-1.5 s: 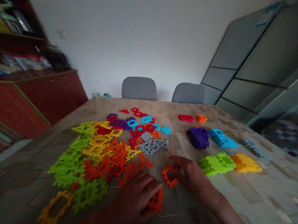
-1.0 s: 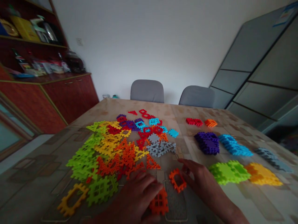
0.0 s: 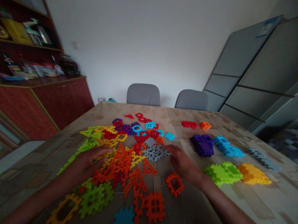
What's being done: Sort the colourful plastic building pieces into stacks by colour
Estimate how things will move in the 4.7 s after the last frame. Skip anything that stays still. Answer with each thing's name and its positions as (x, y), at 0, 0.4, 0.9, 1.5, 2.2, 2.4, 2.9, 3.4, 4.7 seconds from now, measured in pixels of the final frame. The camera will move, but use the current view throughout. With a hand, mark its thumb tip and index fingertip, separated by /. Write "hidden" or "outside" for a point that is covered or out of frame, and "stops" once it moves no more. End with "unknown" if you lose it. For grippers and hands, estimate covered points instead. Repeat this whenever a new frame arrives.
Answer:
orange square frame piece: hidden hidden hidden hidden (159, 140) (167, 152) (175, 180) hidden hidden
orange square frame piece: hidden hidden hidden hidden hidden hidden (139, 146) (139, 146) (168, 197)
left hand: (108, 157)/(113, 151) (113, 163)/(118, 157) (113, 163)/(118, 158) (111, 160)/(116, 155) (138, 150)/(142, 152) (130, 146)/(131, 149) (139, 151)/(141, 142) (141, 150)/(141, 138) (157, 206)/(171, 169)
right hand: (174, 158)/(159, 148) (155, 152)/(142, 149) (154, 147)/(152, 140) (151, 149)/(151, 140) (159, 144)/(160, 136) (167, 160)/(165, 147) (176, 188)/(173, 170) (175, 191)/(174, 170) (174, 215)/(165, 186)

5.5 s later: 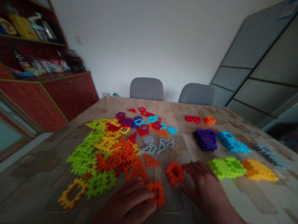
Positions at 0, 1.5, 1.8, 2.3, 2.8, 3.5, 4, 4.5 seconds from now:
orange square piece with arched hole: (175, 174) (175, 175) (175, 175) (178, 179) (177, 178) (179, 180) stops
left hand: (146, 213)/(168, 204) (125, 174)/(134, 164) (126, 174)/(134, 166) (127, 177)/(134, 168) (139, 201)/(148, 172) (151, 207)/(163, 177) (146, 203)/(165, 178) (147, 200)/(165, 179)
right hand: (182, 180)/(182, 172) (182, 194)/(168, 162) (180, 193)/(164, 161) (183, 194)/(167, 164) (182, 196)/(168, 162) (183, 190)/(168, 159) stops

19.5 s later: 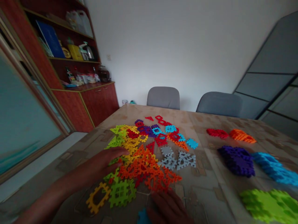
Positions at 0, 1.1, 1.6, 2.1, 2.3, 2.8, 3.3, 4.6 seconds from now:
orange triangular piece: (171, 177) (171, 182) (178, 183) (188, 186) (185, 198) (187, 195) (191, 205) (181, 222)
left hand: (119, 161)/(127, 153) (148, 188)/(152, 190) (163, 221)/outside unknown
right hand: (156, 221)/(145, 210) (176, 193)/(167, 180) (179, 195)/(171, 177) (188, 190)/(180, 187) (191, 206)/(177, 183) (192, 199)/(184, 195) (193, 199)/(184, 192) (181, 204)/(171, 198)

